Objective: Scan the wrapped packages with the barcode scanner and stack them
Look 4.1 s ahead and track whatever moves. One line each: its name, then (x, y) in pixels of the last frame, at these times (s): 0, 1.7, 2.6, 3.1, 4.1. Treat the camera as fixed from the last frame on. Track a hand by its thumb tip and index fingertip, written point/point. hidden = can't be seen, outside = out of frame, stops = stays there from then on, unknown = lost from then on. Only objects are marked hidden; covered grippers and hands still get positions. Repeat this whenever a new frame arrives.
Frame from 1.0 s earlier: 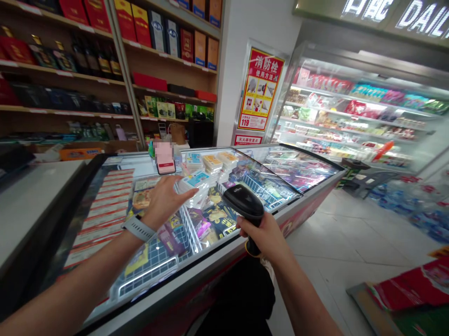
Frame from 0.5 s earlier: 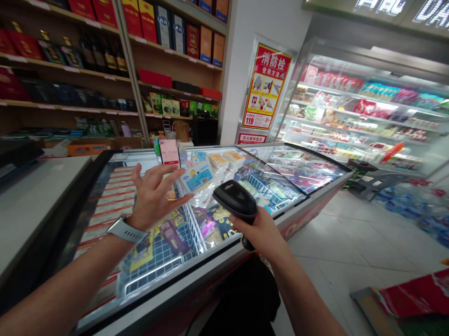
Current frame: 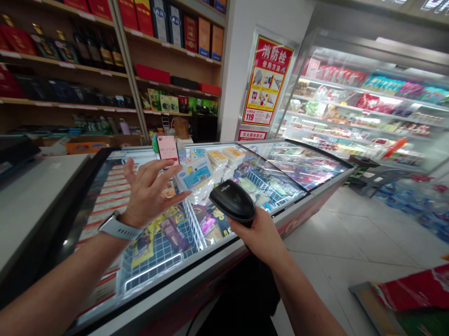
black barcode scanner: (234, 204) (242, 219) (241, 193) (232, 198) (231, 198)
wrapped package with blue label: (194, 175) (144, 185) hidden hidden hidden
wrapped package with yellow label: hidden (201, 179) (183, 171) (187, 169) (190, 171)
right hand: (229, 219)/(230, 216) (234, 232)/(236, 234) (232, 202)/(232, 205) (220, 213)/(222, 211) (220, 213)/(221, 214)

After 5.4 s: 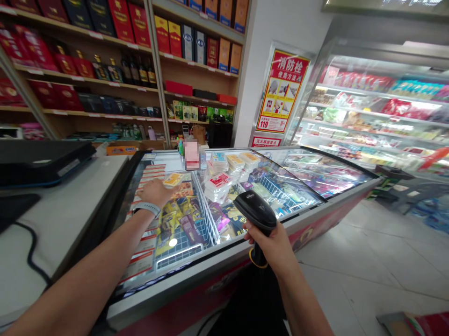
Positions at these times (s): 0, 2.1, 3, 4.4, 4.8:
black barcode scanner: (256, 215) (273, 114) (286, 78) (254, 157) (243, 159)
wrapped package with yellow label: (172, 180) (172, 176) (172, 171) stops
wrapped package with red label: (220, 181) (220, 181) (220, 181) (218, 177) (210, 164)
left hand: (184, 186)/(162, 185) (178, 179)/(161, 182) (73, 271)/outside (215, 187)/(209, 177) (207, 176)/(199, 169)
right hand: (245, 223)/(244, 228) (267, 112)/(266, 128) (275, 80)/(275, 85) (255, 161)/(256, 166) (245, 163)/(244, 167)

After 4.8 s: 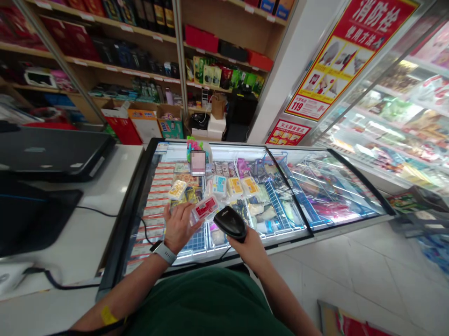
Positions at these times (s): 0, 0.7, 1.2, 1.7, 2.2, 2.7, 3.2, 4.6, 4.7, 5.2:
black barcode scanner: (231, 224) (224, 222) (241, 220) (253, 225) (230, 226) (221, 227) (221, 226) (249, 226) (247, 225) (229, 227)
wrapped package with red label: (206, 207) (204, 204) (175, 189) (176, 189) (176, 189) (176, 189) (176, 189) hidden hidden hidden
wrapped package with blue label: hidden hidden (213, 208) (213, 210) (206, 208) (201, 208) (202, 208) (178, 189) stops
left hand: (201, 218)/(196, 206) (201, 216)/(193, 205) (173, 194)/(164, 192) (211, 219)/(204, 204) (204, 219)/(197, 205) (200, 218)/(193, 205) (200, 218)/(193, 205) (205, 212)/(196, 198) (210, 219)/(203, 204) (210, 219)/(205, 207)
right hand: (229, 237)/(229, 232) (223, 235)/(223, 231) (238, 232)/(240, 230) (248, 233)/(250, 234) (228, 240)/(230, 234) (220, 242)/(220, 237) (221, 241)/(220, 238) (250, 240)/(251, 237) (249, 239)/(249, 237) (239, 243)/(235, 228)

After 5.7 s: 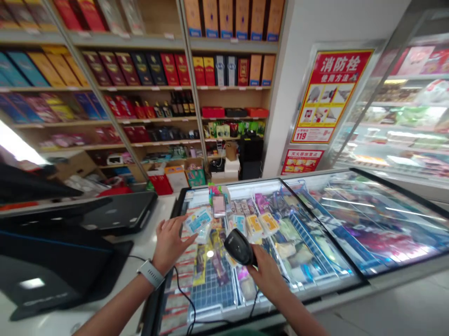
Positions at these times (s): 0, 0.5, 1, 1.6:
black barcode scanner: (239, 248) (243, 237) (236, 263) (233, 264)
wrapped package with blue label: (199, 221) (187, 218) (209, 238) (207, 244)
left hand: (194, 232)/(188, 218) (189, 231)/(173, 220) (208, 251)/(197, 240) (206, 257)/(195, 245)
right hand: (251, 264)/(243, 249) (250, 253)/(244, 240) (242, 280)/(239, 268) (240, 281)/(240, 273)

